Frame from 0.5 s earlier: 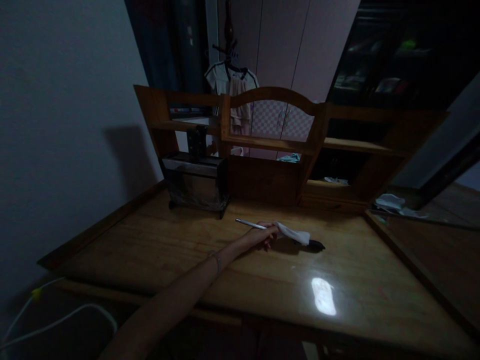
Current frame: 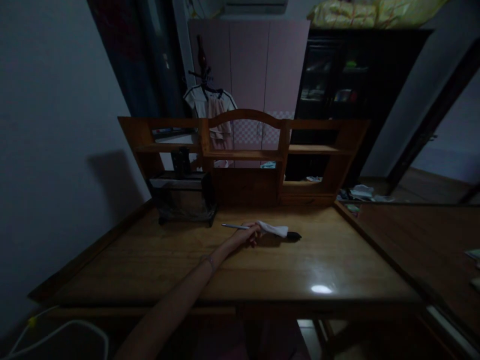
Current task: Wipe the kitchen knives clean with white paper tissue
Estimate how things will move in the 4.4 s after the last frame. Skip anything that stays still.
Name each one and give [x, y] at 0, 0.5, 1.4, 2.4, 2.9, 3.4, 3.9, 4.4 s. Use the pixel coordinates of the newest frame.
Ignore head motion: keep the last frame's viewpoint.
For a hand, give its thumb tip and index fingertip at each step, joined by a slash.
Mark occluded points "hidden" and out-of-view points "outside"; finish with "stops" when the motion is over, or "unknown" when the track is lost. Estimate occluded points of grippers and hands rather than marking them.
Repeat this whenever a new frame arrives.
white paper tissue: [274, 230] [273, 230] hidden [271, 224] [286, 230] [285, 229] [271, 225] [288, 226]
black-handled sharpening steel: [261, 231] [259, 230] [244, 230] [254, 224] [256, 226] [257, 227] [257, 227] [262, 229]
left hand: [261, 227]/[261, 235] [262, 226]/[261, 235] [260, 227]/[263, 233] [253, 217]/[257, 223] [254, 220]/[257, 223] [254, 220]/[257, 223] [262, 225]/[263, 225] [263, 226]/[264, 227]

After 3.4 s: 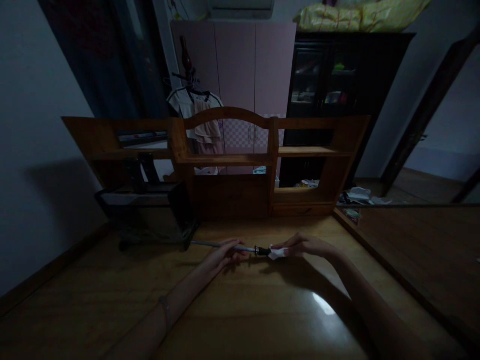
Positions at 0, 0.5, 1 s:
white paper tissue: [278, 253] [260, 249] [282, 248]
left hand: [240, 241]/[244, 244] [249, 250]/[251, 248] [249, 251]/[252, 250]
right hand: [288, 254]/[280, 255] [272, 248]/[270, 257] [289, 247]/[292, 253]

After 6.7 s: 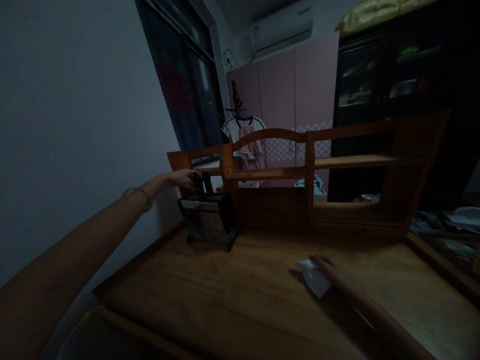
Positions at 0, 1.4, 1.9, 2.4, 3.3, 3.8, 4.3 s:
white paper tissue: [315, 277] [315, 279] [313, 279] [314, 279] [336, 251] [350, 246] [355, 245]
black-handled steel cleaver: [208, 185] [208, 185] [209, 184] [210, 177] [232, 157] [300, 222] [288, 253]
left hand: [198, 189]/[203, 182] [213, 177]/[207, 176] [215, 176]/[210, 171] [203, 146]/[196, 136] [219, 104]/[215, 98] [266, 171]/[260, 169] [251, 227]/[245, 225]
right hand: [313, 256]/[310, 264] [312, 257]/[309, 264] [312, 257]/[309, 263] [312, 258]/[310, 267] [342, 244]/[338, 250] [355, 242]/[353, 247] [362, 244]/[359, 248]

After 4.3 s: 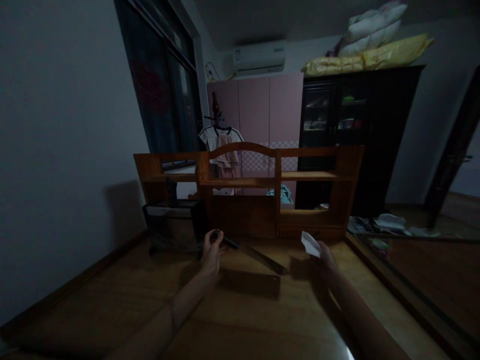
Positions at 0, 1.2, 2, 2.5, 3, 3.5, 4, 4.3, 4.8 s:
white paper tissue: [311, 244] [310, 245] [295, 234] [287, 227] [254, 250] [273, 238] [266, 245] [278, 240] [257, 253]
black-handled steel cleaver: [257, 256] [250, 292] [259, 239] [267, 253] [263, 242] [264, 250] [262, 253] [265, 261] [267, 255]
left hand: [223, 232]/[218, 231] [210, 292]/[208, 287] [246, 261]/[241, 263] [251, 271]/[251, 271] [248, 264]/[250, 265] [250, 269]/[248, 270] [251, 269]/[247, 271] [253, 275]/[250, 274] [253, 273]/[248, 278]

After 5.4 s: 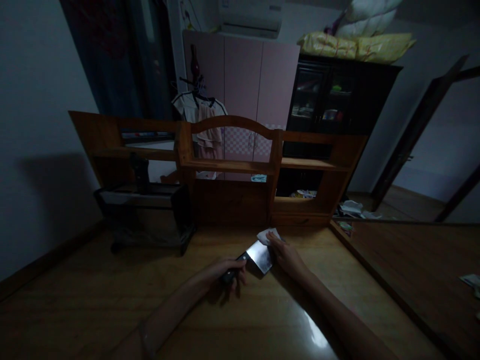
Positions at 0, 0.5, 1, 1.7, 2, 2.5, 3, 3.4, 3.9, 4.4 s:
white paper tissue: [267, 236] [262, 243] [281, 241] [297, 235] [309, 222] [294, 230] [286, 230] [291, 232] [293, 236] [295, 223]
black-handled steel cleaver: [257, 257] [256, 263] [256, 256] [254, 245] [266, 256] [274, 265] [271, 260] [268, 255] stops
left hand: [246, 261]/[245, 271] [247, 257]/[254, 271] [256, 276]/[250, 275] [253, 267]/[246, 268] [253, 279]/[249, 277] [257, 290]/[252, 286] [257, 285]/[253, 283] [256, 280]/[251, 278] stops
right hand: [274, 247]/[266, 234] [270, 248]/[264, 243] [288, 230]/[278, 236] [305, 229]/[300, 227] [316, 218]/[309, 216] [301, 228]/[295, 233] [290, 230]/[286, 234] [292, 229]/[287, 232] [293, 230]/[288, 234] [301, 225]/[297, 223]

